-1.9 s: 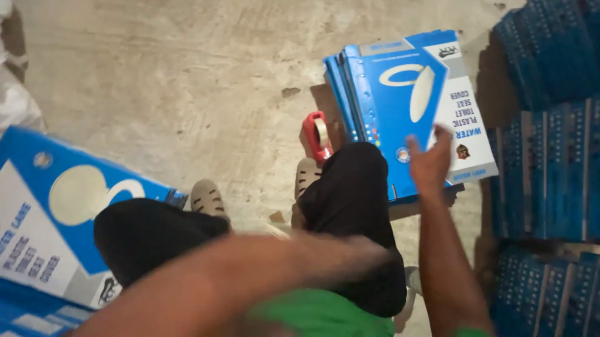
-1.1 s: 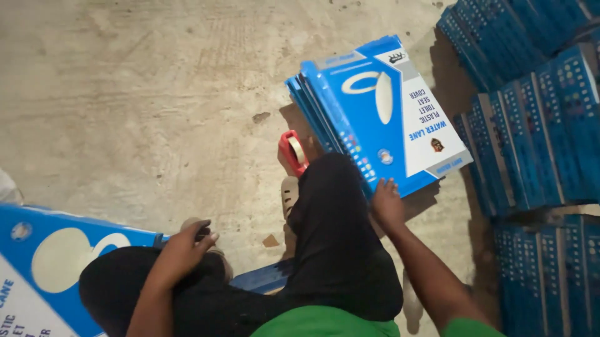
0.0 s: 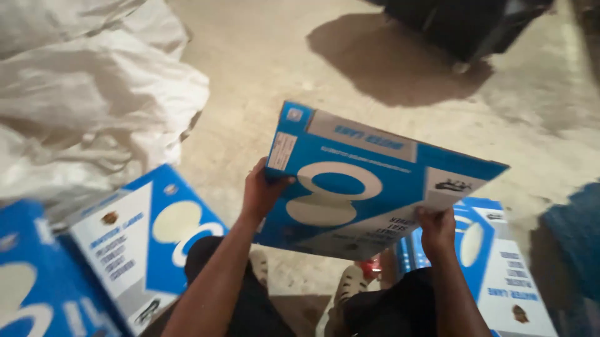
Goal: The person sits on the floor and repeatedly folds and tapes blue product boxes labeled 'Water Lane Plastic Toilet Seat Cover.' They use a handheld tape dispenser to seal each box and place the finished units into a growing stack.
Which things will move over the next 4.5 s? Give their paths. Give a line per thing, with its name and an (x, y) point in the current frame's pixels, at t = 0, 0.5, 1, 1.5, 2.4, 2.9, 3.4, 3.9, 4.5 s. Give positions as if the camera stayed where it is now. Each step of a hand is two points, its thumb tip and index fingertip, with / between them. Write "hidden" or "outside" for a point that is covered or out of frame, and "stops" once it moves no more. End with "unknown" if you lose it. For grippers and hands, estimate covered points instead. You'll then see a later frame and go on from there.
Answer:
blue and white toilet seat cover box: (361, 185) (322, 204) (318, 191) (325, 172) (320, 187) (319, 177) (325, 185) (324, 195) (322, 201)
left hand: (292, 177)/(280, 161) (253, 182)/(245, 183) (258, 183)/(252, 182) (288, 189)/(271, 170) (272, 174)/(238, 160) (295, 196)/(295, 184) (273, 182)/(270, 175) (266, 186)/(261, 180) (283, 192)/(257, 175)
right hand: (422, 211)/(431, 199) (377, 200)/(389, 191) (369, 179)/(385, 169) (364, 170)/(362, 154) (346, 169)/(351, 166) (343, 147)/(348, 137) (342, 187)/(342, 157) (329, 186)/(332, 173) (300, 189)/(298, 177)

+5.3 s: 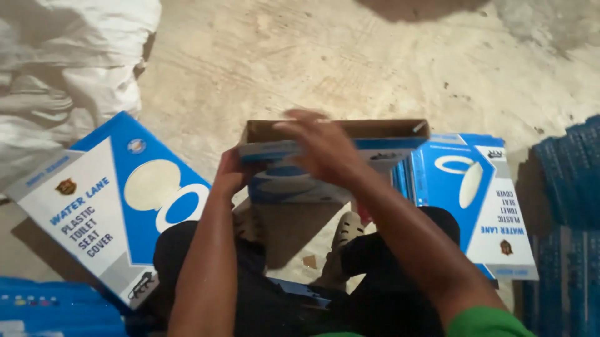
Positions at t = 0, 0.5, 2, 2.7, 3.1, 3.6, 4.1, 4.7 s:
blue and white toilet seat cover box: (323, 164) (320, 164) (321, 165) (316, 170) (304, 174) (327, 172) (325, 169) (320, 160)
left hand: (268, 164)/(263, 151) (259, 166)/(255, 148) (247, 140)/(228, 133) (245, 142)/(226, 130) (238, 143)/(228, 133) (308, 173)/(310, 127) (326, 174)/(336, 134) (337, 164)/(346, 130)
right hand: (295, 159)/(285, 127) (392, 162)/(398, 137) (395, 141)/(401, 137) (350, 144)/(354, 133) (338, 170)/(339, 141) (358, 164)/(351, 144) (382, 156)/(406, 138) (377, 154)/(392, 127)

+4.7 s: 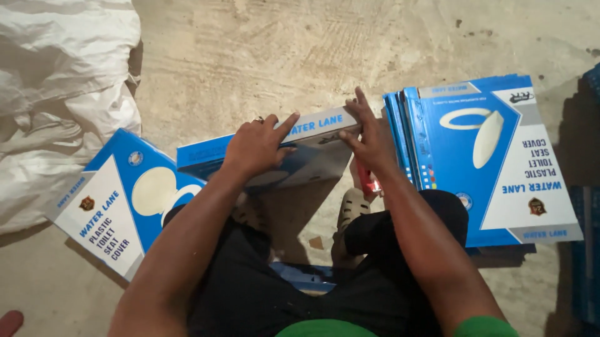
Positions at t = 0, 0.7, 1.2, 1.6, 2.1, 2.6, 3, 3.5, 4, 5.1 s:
blue and white toilet seat cover box: (277, 153) (281, 156) (284, 153) (298, 149) (299, 149) (297, 149) (294, 149) (293, 151) (287, 159) (285, 162)
left hand: (294, 154)/(297, 115) (312, 138)/(322, 127) (305, 148)/(305, 135) (313, 151)/(316, 138) (313, 152)/(316, 139) (311, 152)/(312, 140) (307, 153)/(307, 142) (310, 151)/(315, 138) (311, 154)/(316, 144) (308, 158)/(316, 147)
right hand: (341, 134)/(350, 100) (357, 133)/(356, 110) (379, 209)/(389, 196) (364, 198)/(370, 193) (372, 187)/(374, 190) (375, 191)/(375, 197) (376, 206)/(379, 207) (384, 206)/(383, 210) (362, 145)/(362, 148) (346, 147)/(374, 112)

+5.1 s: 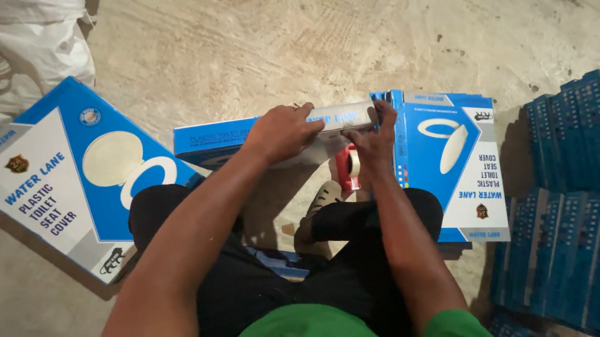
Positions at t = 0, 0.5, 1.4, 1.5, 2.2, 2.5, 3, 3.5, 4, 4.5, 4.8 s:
blue and white toilet seat cover box: (281, 139) (279, 135) (283, 130) (291, 126) (304, 100) (306, 107) (293, 111) (288, 111) (286, 112) (282, 114) (280, 116)
left hand: (309, 138)/(317, 128) (307, 137)/(315, 129) (251, 146)/(271, 112) (245, 144)/(260, 111) (247, 130)/(244, 116) (250, 135)/(247, 122) (238, 140)/(237, 128) (229, 143)/(230, 130) (229, 139)/(232, 127) (226, 138)/(230, 125) (225, 137)/(236, 121)
right hand: (342, 131)/(377, 101) (349, 109)/(359, 101) (358, 118)/(355, 83) (362, 111)/(360, 75) (360, 181)/(366, 180) (347, 179)/(353, 177) (352, 173)/(354, 172) (350, 172)/(353, 174) (352, 168)/(349, 170) (354, 176)/(350, 172) (351, 184)/(353, 185)

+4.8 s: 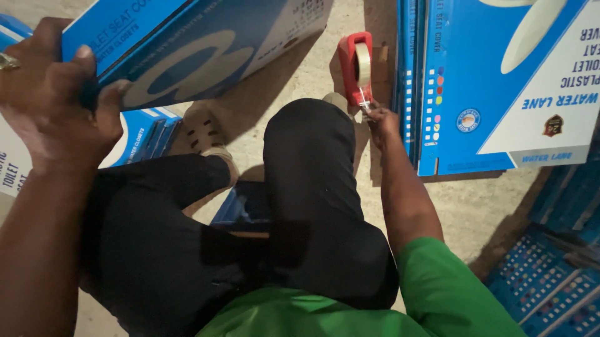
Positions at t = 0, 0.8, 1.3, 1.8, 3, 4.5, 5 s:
blue and white toilet seat cover box: (197, 36) (269, 8) outside outside outside outside (57, 117)
left hand: (109, 87)/(93, 64) (146, 82)/(106, 53) (143, 81)/(109, 56) (146, 79)/(113, 54) (136, 76)/(101, 45) (40, 142)/(36, 135) (114, 158)/(131, 154)
right hand: (369, 110)/(371, 111) (454, 95)/(449, 90) (174, 34)/(187, 42) (157, 25)/(184, 39) (164, 47)/outside (321, 95)/(329, 81) (320, 109)/(331, 93)

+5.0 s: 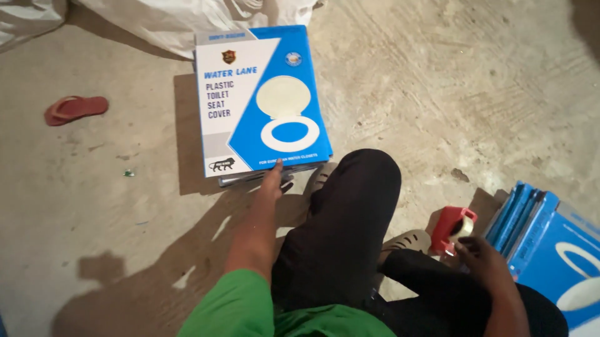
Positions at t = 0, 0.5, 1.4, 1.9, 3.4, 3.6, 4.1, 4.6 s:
blue and white toilet seat cover box: (567, 267) (567, 267) outside outside (490, 191) (489, 187) (475, 192) (476, 188)
left hand: (282, 159)/(284, 163) (278, 148)/(274, 148) (396, 123)/(392, 118) outside (402, 150)/(403, 143) (399, 144)/(389, 137) (393, 145)/(382, 133) (423, 152)/(404, 113)
right hand: (458, 246)/(463, 242) outside outside (577, 335)/(585, 328) (486, 193)/(540, 165) (485, 195)/(512, 177) (478, 187)/(499, 173) (448, 168)/(464, 143)

